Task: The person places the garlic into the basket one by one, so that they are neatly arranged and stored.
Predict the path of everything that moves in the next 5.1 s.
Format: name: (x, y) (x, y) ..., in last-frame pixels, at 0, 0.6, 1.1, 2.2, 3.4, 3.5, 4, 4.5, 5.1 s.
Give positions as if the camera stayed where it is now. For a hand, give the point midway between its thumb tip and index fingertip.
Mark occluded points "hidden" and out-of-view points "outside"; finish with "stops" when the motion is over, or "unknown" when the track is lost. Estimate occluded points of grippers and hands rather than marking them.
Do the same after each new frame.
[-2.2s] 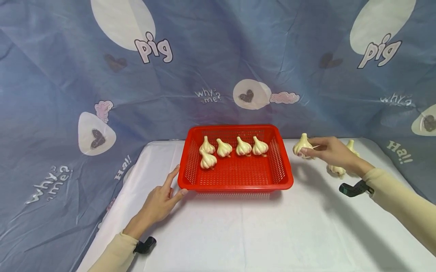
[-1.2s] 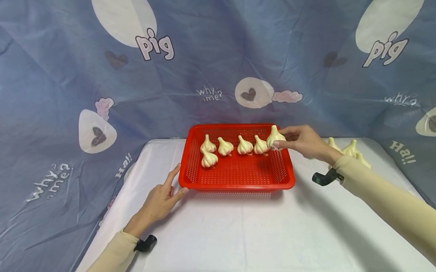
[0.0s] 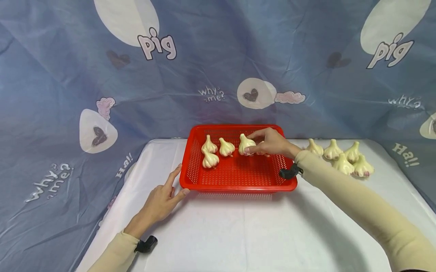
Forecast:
white garlic bulb: (247, 147) (234, 153) (231, 158) (228, 162) (227, 161) (226, 161) stops
right hand: (241, 147) (228, 154) (224, 158) (225, 157) (225, 156) (225, 156) (230, 156) (253, 148) (287, 142)

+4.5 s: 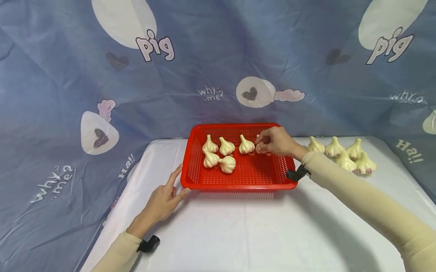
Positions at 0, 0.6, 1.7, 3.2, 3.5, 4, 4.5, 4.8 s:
white garlic bulb: (345, 162) (345, 162) (338, 162) (337, 163) (337, 159) (329, 153) (315, 143) (305, 140)
right hand: (253, 147) (287, 141) (339, 161) (332, 163) (334, 161) (326, 155) (312, 146) (303, 143)

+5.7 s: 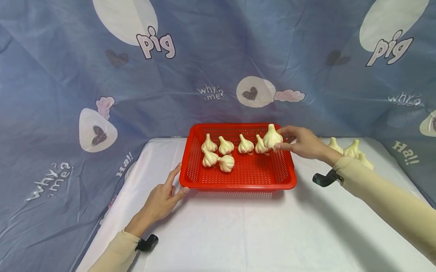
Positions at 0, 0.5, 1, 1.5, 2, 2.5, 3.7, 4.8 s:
white garlic bulb: (272, 138) (258, 146) (251, 146) (246, 155) (243, 158) stops
right hand: (271, 141) (256, 146) (249, 148) (243, 155) (240, 160) (239, 161) (243, 155) (333, 133)

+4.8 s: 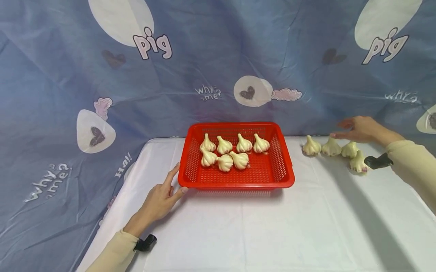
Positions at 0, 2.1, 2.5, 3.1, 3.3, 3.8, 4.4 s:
white garlic bulb: (359, 163) hidden (362, 162) (346, 150) (335, 145) (318, 135) (297, 134)

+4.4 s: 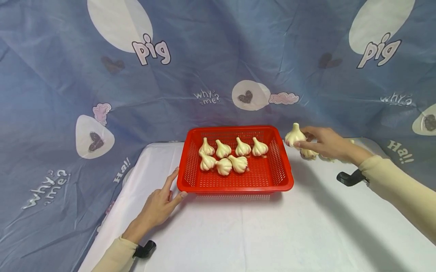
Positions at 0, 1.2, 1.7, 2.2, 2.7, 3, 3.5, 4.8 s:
white garlic bulb: (295, 137) (262, 148) (258, 155) (258, 156) (258, 157) (258, 159) (257, 162) (257, 163)
right hand: (291, 142) (260, 148) (255, 155) (255, 156) (254, 158) (255, 162) (254, 165) (295, 134)

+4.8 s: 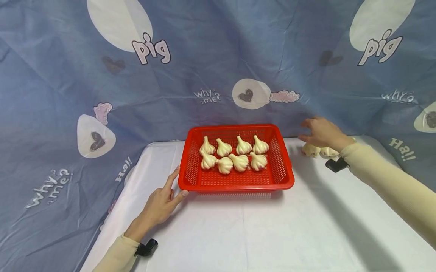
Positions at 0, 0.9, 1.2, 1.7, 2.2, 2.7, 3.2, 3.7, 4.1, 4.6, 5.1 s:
white garlic bulb: (311, 149) (310, 147) (309, 146) (308, 148) (307, 148) (306, 145) (300, 134) (286, 131) (276, 131) (259, 139) (240, 148)
right hand: (296, 133) (310, 149) (307, 149) (306, 150) (305, 149) (303, 147) (297, 137) (284, 135) (274, 136) (257, 143) (239, 152)

